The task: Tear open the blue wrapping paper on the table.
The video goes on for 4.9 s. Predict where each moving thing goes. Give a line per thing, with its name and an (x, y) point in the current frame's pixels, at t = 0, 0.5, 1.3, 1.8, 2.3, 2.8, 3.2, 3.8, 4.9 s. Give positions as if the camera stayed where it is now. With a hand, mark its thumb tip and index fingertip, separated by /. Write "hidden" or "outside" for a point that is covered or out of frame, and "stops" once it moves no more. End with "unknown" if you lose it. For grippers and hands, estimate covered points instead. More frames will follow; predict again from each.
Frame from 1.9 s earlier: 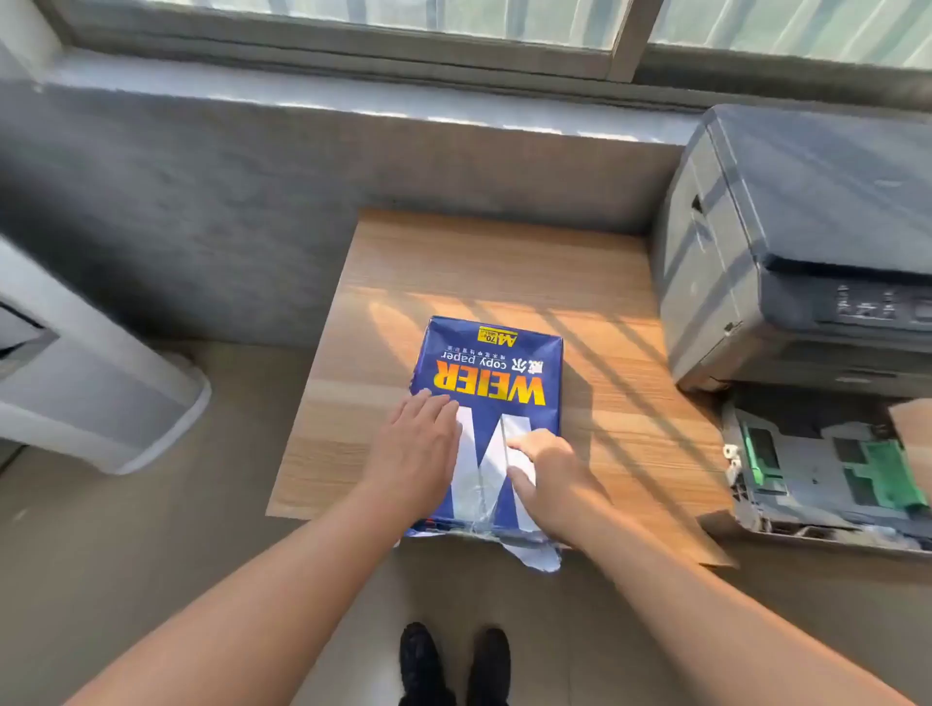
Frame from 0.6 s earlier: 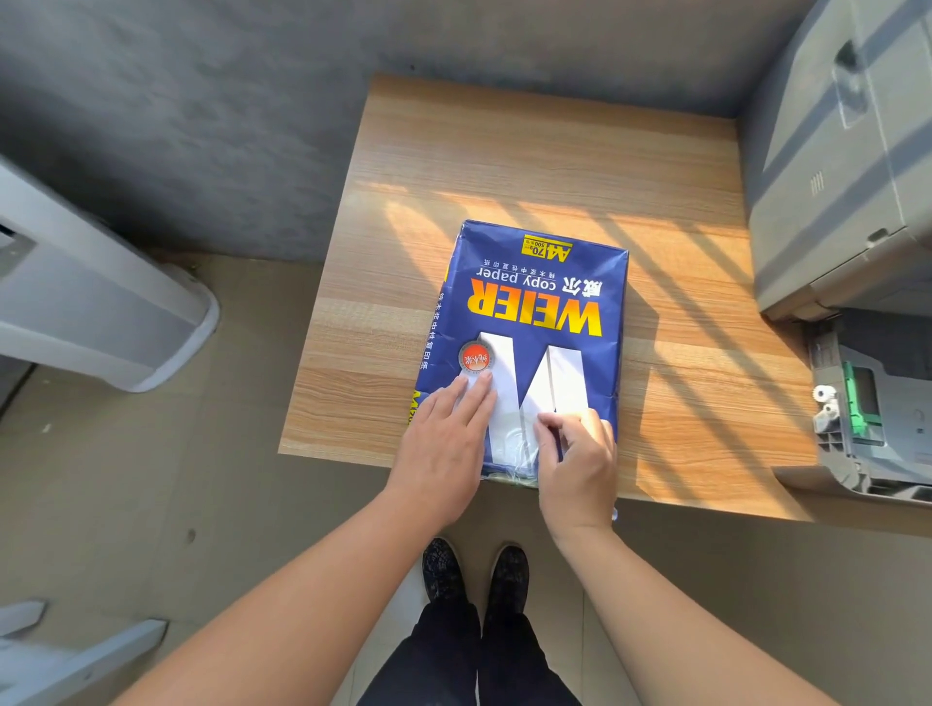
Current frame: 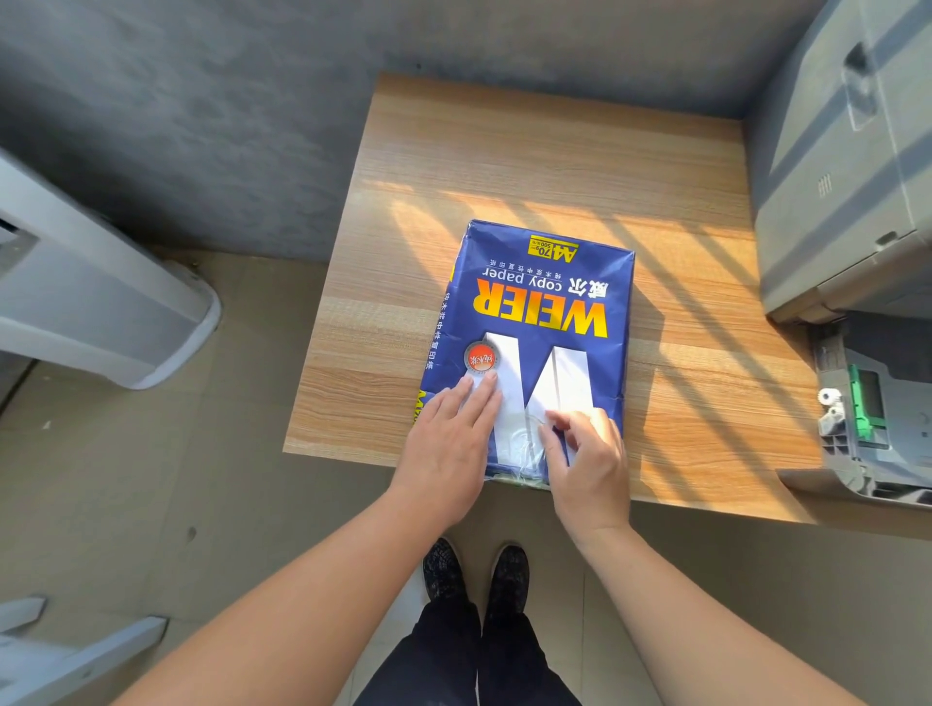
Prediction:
left hand: (482, 441)/(496, 380) (479, 435)/(505, 377) (478, 442)/(506, 378) (476, 441)/(518, 382) (478, 443)/(522, 383) (475, 439)/(519, 384) (473, 444)/(516, 386) (477, 440)/(511, 386) (482, 492)/(467, 420)
right hand: (546, 431)/(551, 424) (545, 423)/(551, 432) (536, 441)/(547, 446) (542, 443)/(547, 443) (536, 482)/(534, 488) (525, 588)/(522, 589) (519, 561)/(510, 559) (566, 666)/(543, 614) (561, 496)/(576, 492)

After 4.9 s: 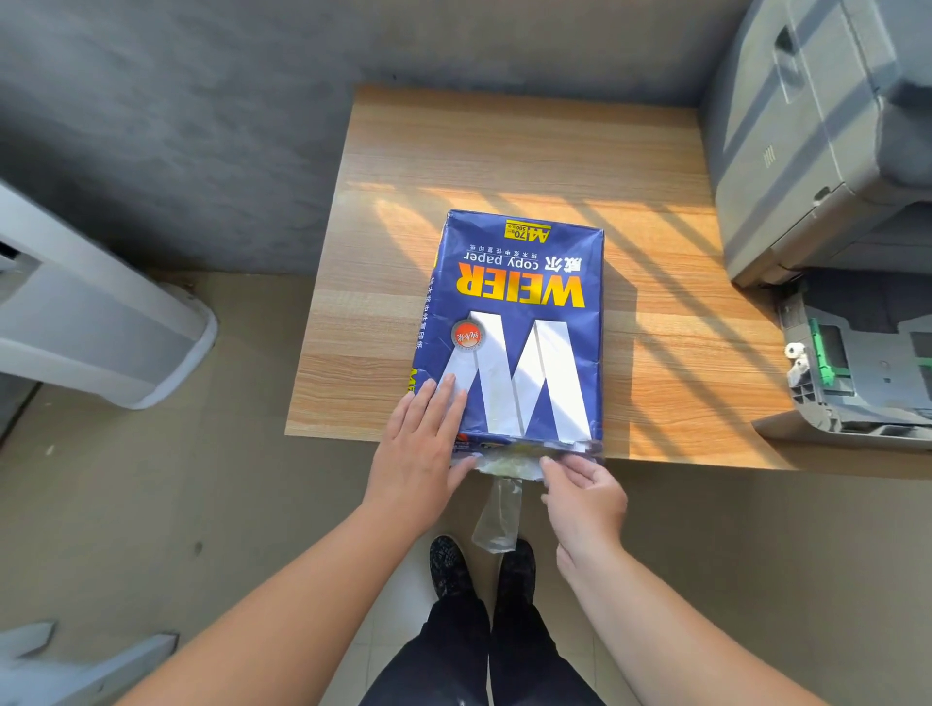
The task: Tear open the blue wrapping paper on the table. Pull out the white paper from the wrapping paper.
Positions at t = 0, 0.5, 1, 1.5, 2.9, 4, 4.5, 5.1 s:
stack of white paper: hidden hidden hidden hidden (542, 444) (532, 455) (520, 482) (498, 490)
left hand: (475, 457)/(457, 391) (474, 459)/(462, 387) (470, 464)/(461, 387) (457, 451)/(461, 386) (476, 440)/(459, 391) (468, 435)/(457, 387) (459, 446)/(433, 386) (416, 454)/(406, 431)
right hand: (549, 455)/(563, 452) (532, 443)/(536, 448) (538, 408)/(540, 415) (558, 458)/(559, 434) (570, 465)/(578, 481) (589, 469)/(596, 476) (572, 523)/(575, 507) (564, 491)/(580, 441)

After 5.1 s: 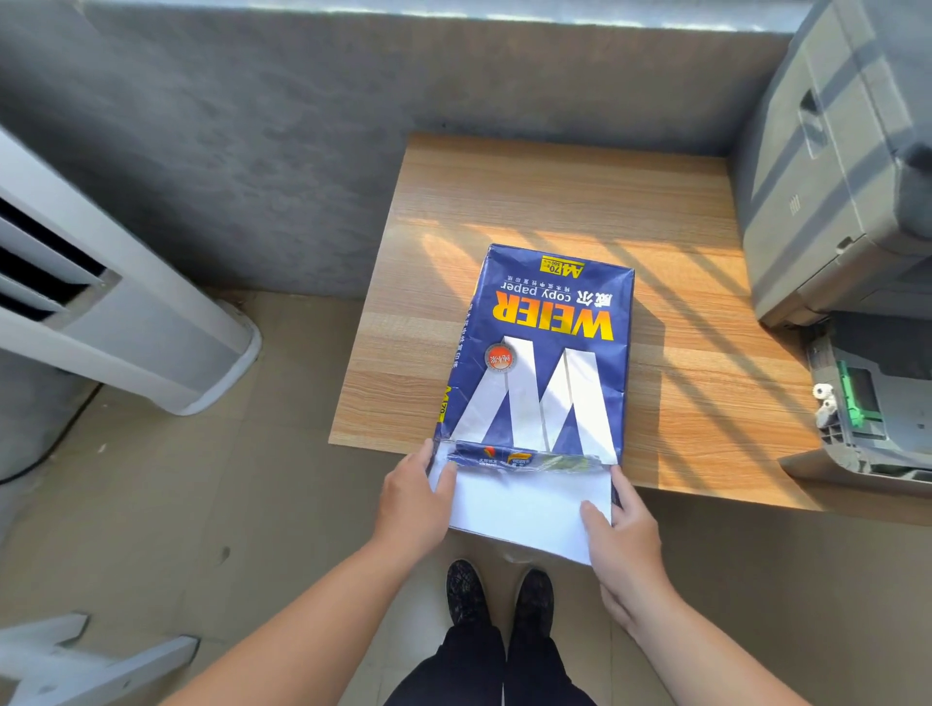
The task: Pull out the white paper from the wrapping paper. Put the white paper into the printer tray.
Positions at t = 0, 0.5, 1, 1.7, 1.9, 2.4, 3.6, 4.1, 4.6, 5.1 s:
stack of white paper: (524, 507) (525, 545) outside (896, 501) outside outside outside stops
printer paper tray: (883, 408) (883, 408) (883, 408) (883, 408) (883, 408) (883, 408) (887, 435) (872, 438) stops
left hand: (449, 467)/(440, 446) (432, 522)/(466, 504) outside/(456, 680) (773, 522)/(726, 464) (911, 499)/(894, 467) outside/(915, 437) (911, 385)/(878, 365) (898, 383)/(875, 370) (890, 392)/(854, 367) (866, 383)/(872, 387)
right hand: (588, 513)/(605, 465) (601, 571)/(608, 514) outside/(679, 684) outside outside outside outside outside outside outside

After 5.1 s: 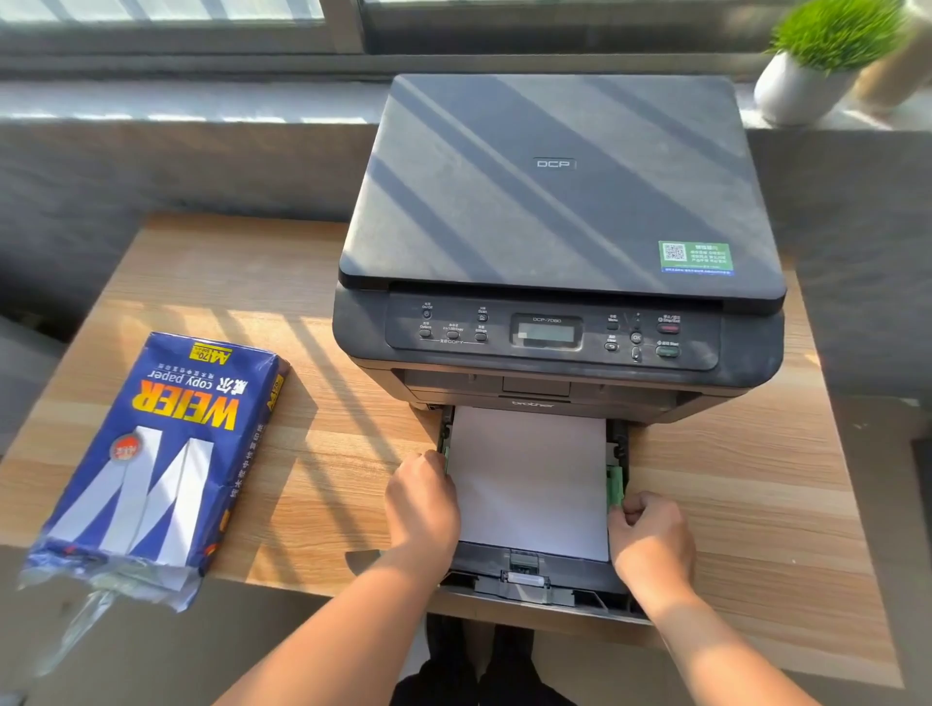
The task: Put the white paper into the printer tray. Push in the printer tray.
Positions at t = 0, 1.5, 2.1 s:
printer paper tray: (530, 514) (522, 514) (528, 447)
left hand: (429, 479)/(443, 481) (440, 625)/(439, 594) (457, 508)/(454, 483)
right hand: (617, 511)/(614, 514) (586, 638)/(586, 611) (574, 531)/(580, 491)

